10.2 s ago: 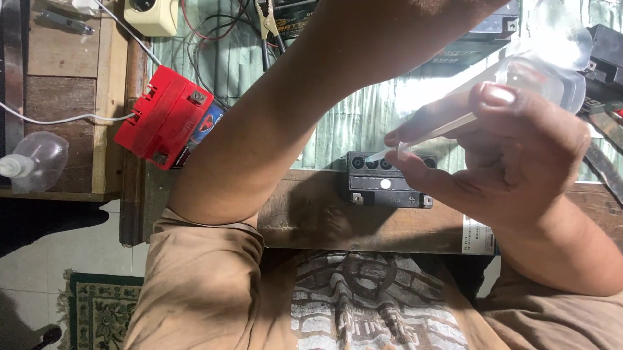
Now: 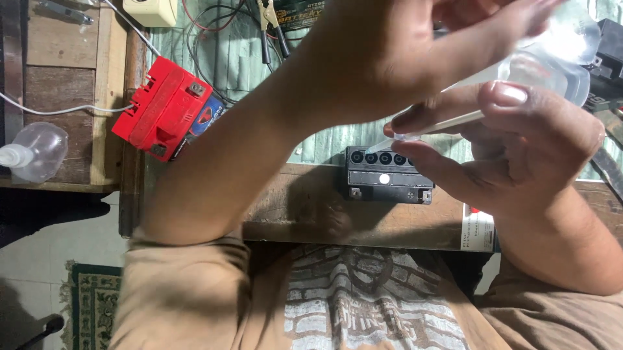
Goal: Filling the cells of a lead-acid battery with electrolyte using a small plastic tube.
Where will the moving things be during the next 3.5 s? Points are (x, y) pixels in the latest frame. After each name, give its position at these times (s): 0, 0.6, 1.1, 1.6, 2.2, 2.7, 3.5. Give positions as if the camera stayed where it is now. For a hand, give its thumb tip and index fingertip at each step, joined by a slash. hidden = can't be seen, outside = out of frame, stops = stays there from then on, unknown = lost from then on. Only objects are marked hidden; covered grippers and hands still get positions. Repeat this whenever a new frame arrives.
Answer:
small clear plastic syringe: (409, 136) (392, 137) (386, 138) (384, 140) (382, 139) (377, 139) (370, 135)
right hand: (401, 147)/(490, 88) (387, 153)/(467, 96) (386, 149)/(444, 104) (391, 146)/(423, 118) (384, 150)/(402, 128) (380, 146)/(392, 128) (373, 146)/(377, 126)

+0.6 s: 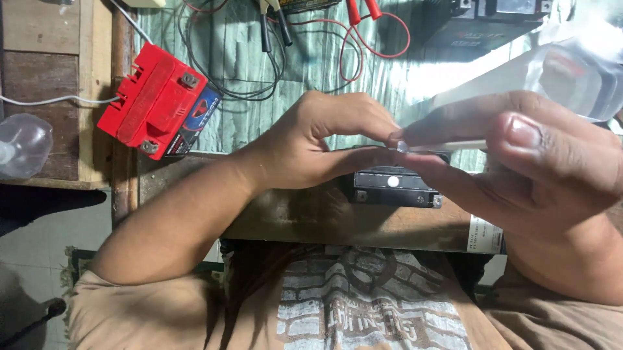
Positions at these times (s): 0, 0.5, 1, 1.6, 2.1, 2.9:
small clear plastic syringe: (407, 147) (400, 148) (397, 148) (395, 147) (389, 147) (382, 143)
left hand: (389, 166)/(407, 143) (387, 160)/(402, 144) (386, 159)/(402, 141) (382, 160)/(399, 144) (383, 160)/(398, 145) (382, 158)/(394, 151)
right hand: (400, 163)/(507, 116) (399, 158)/(477, 123) (404, 155)/(444, 130) (396, 159)/(419, 138) (393, 155)/(407, 137) (385, 156)/(391, 135)

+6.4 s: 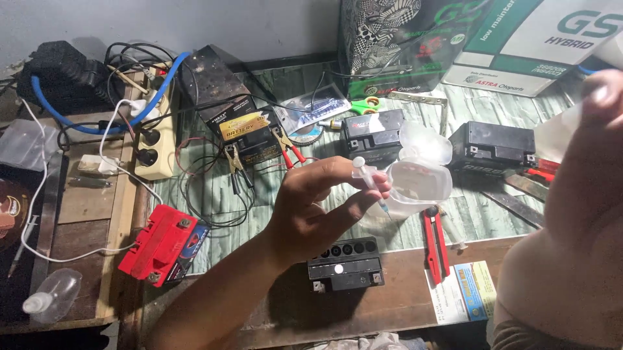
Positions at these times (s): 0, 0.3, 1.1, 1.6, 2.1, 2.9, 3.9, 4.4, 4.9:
small clear plastic syringe: (370, 182) (391, 192) (435, 188) (438, 188) (447, 187) (428, 159) (428, 157) (429, 157) (424, 154)
left hand: (374, 202)/(375, 187) (392, 209)/(393, 194) (438, 209)/(442, 184) (441, 207)/(448, 178) (441, 202)/(446, 183) (427, 176)/(436, 156) (423, 176)/(428, 159) (424, 177)/(429, 157) (421, 171)/(424, 155)
right hand: (622, 96)/(602, 102) (475, 191)/(544, 117) (445, 195)/(442, 180) (451, 194)/(454, 177) (458, 188)/(466, 182) (423, 163)/(442, 158) (430, 148)/(459, 141) (435, 154)/(470, 123) (426, 149)/(467, 130)

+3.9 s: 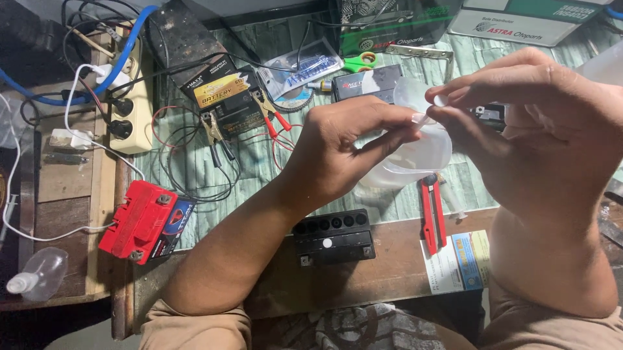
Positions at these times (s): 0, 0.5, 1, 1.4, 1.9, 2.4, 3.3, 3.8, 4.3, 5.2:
small clear plastic syringe: (420, 118) (421, 118) (417, 115) (418, 114) (420, 116) (422, 117) (425, 120) (464, 151) (441, 200) (289, 223)
left hand: (414, 141)/(420, 120) (415, 142)/(421, 118) (411, 134)/(415, 116) (411, 134)/(415, 116) (413, 133)/(413, 121) (415, 136)/(415, 121) (418, 139)/(415, 127) (451, 164)/(452, 144) (388, 230)/(387, 218) (297, 230)/(292, 213)
right hand: (423, 107)/(457, 97) (429, 114)/(472, 74) (419, 109)/(468, 84) (425, 100)/(475, 82) (431, 95)/(482, 75) (439, 90)/(478, 83) (465, 87)/(506, 67) unknown

